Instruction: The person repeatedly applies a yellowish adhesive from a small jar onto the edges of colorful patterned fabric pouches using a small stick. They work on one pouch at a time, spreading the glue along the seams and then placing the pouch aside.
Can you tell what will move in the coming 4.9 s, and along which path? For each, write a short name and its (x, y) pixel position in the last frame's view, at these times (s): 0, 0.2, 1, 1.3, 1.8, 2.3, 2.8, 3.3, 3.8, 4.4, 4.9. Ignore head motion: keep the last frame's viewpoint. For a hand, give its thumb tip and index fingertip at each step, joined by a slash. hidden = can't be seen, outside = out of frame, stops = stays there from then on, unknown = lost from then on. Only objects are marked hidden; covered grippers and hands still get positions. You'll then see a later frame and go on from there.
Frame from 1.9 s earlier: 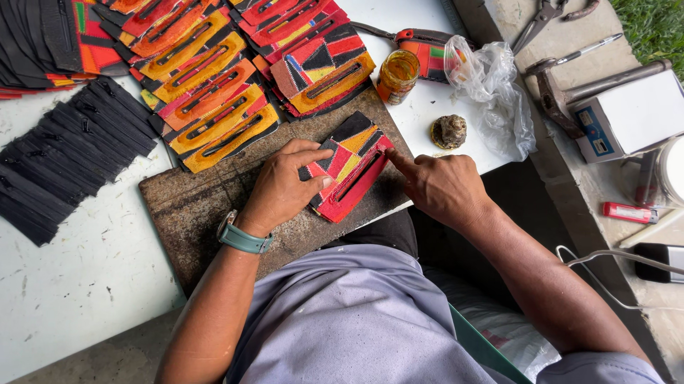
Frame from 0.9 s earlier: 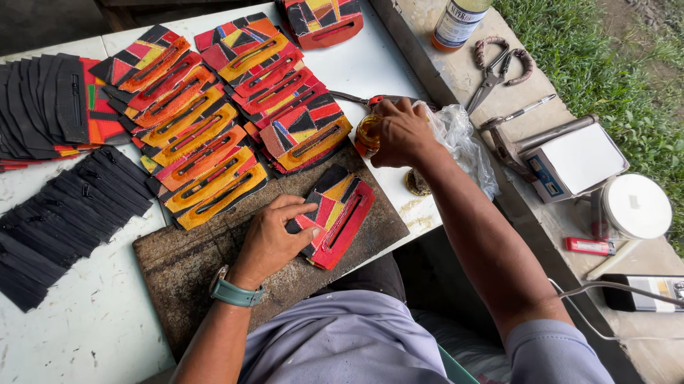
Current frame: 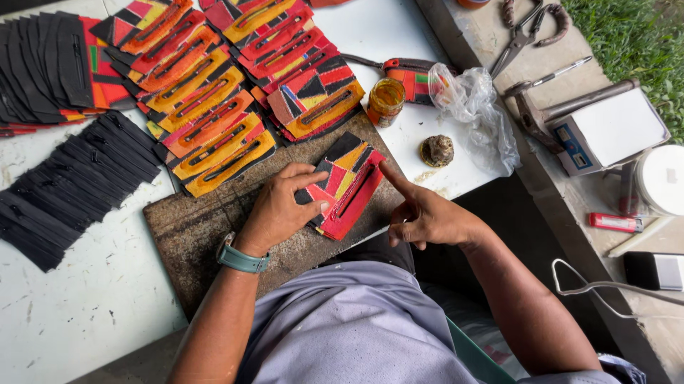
right hand: (395, 232)/(383, 158) (395, 230)/(380, 159) (382, 244)/(362, 195) (373, 241)/(348, 205) (395, 154)/(396, 133) (397, 121)/(392, 97) (381, 245)/(357, 190) (360, 250)/(333, 218) (366, 240)/(350, 219) (370, 234)/(349, 211) (379, 219)/(357, 203)

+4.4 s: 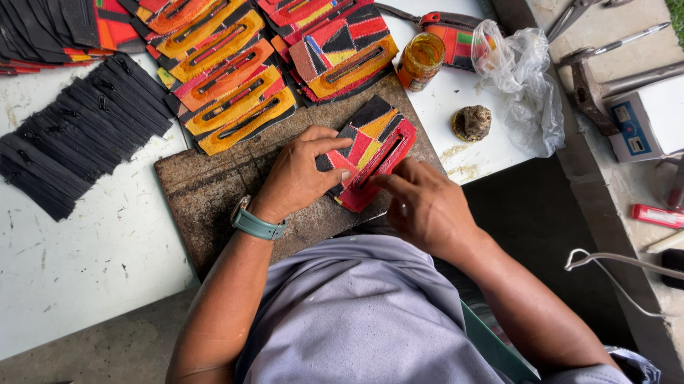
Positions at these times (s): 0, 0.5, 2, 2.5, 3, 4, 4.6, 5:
crimson patchwork pouch panel: (370, 153) (371, 151) (374, 143) (359, 22) (360, 21) (349, 17) stops
left hand: (347, 174)/(347, 143) (348, 175)/(347, 142) (347, 158)/(345, 122) (325, 34)/(321, 2) (337, 18)/outside (373, 159)/(353, 131) (360, 154)/(362, 130) (362, 163)/(365, 129)
right hand: (392, 205)/(372, 180) (403, 191)/(381, 171) (432, 159)/(419, 137) (433, 195)/(424, 171) (467, 125)/(471, 85) (453, 101)/(451, 61) (429, 204)/(410, 127) (414, 200)/(406, 126)

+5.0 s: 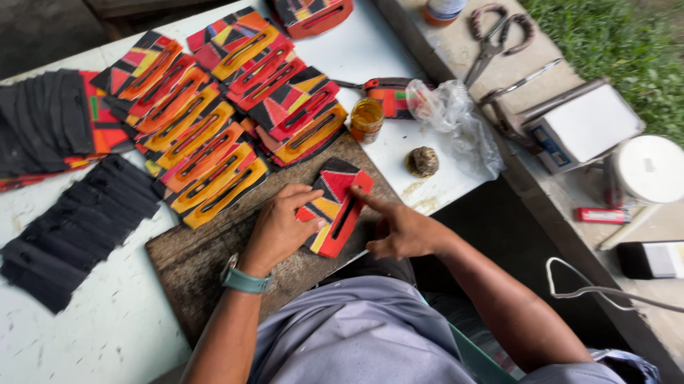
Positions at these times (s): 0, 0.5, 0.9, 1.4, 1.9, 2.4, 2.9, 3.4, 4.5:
right hand: (374, 250)/(355, 184) (379, 264)/(346, 207) (376, 272)/(341, 221) (389, 164)/(383, 135) (374, 148)/(362, 126) (393, 201)/(363, 180) (392, 211)/(361, 190) (364, 252)/(334, 203) (371, 138)/(362, 115)

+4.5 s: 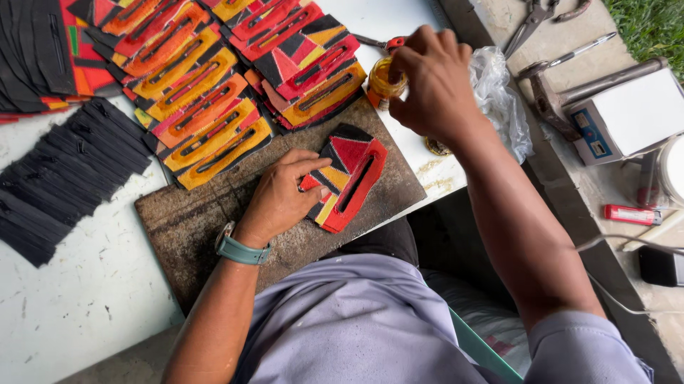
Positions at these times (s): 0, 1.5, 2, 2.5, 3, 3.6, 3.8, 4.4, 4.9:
right hand: (398, 102)/(391, 74) (366, 240)/(345, 216) (392, 187)/(378, 154) (411, 118)/(399, 72) (397, 118)/(385, 87) (404, 114)/(388, 76) (418, 120)/(398, 84) (394, 227)/(378, 150) (388, 231)/(375, 162)

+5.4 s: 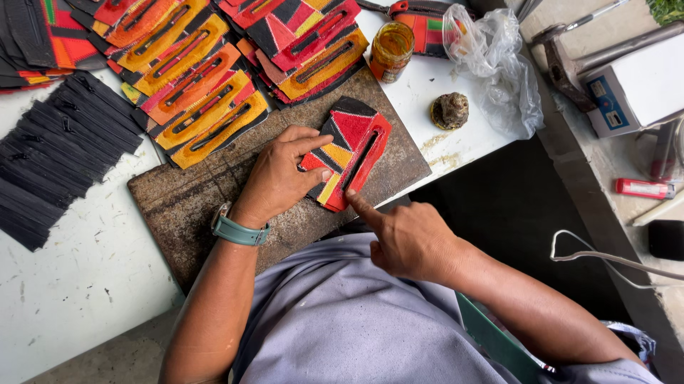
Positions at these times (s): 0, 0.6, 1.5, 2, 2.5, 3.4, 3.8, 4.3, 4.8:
right hand: (383, 238)/(352, 178) (376, 206)/(352, 169) (392, 169)/(372, 128) (394, 172)/(370, 134) (403, 174)/(379, 136) (400, 67)/(389, 49) (388, 189)/(378, 98) (371, 237)/(346, 160) (383, 215)/(354, 178)

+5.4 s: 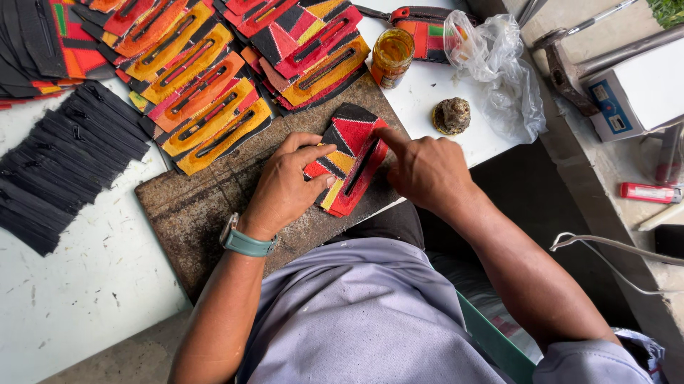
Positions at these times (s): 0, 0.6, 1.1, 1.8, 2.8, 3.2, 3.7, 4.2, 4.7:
red pouch panel with triangle patch: (348, 159) (293, 5) (304, 3) (290, 11) stops
left hand: (331, 181)/(331, 148) (260, 0)/outside outside (334, 160)/(312, 132) (327, 167)/(324, 136) stops
right hand: (395, 168)/(380, 134) (414, 146)/(409, 113) (414, 74)/(404, 35) (425, 80)/(411, 47) (383, 194)/(368, 126) (377, 227)/(349, 158) (366, 221)/(338, 181) (372, 197)/(348, 158) (390, 146)/(371, 115)

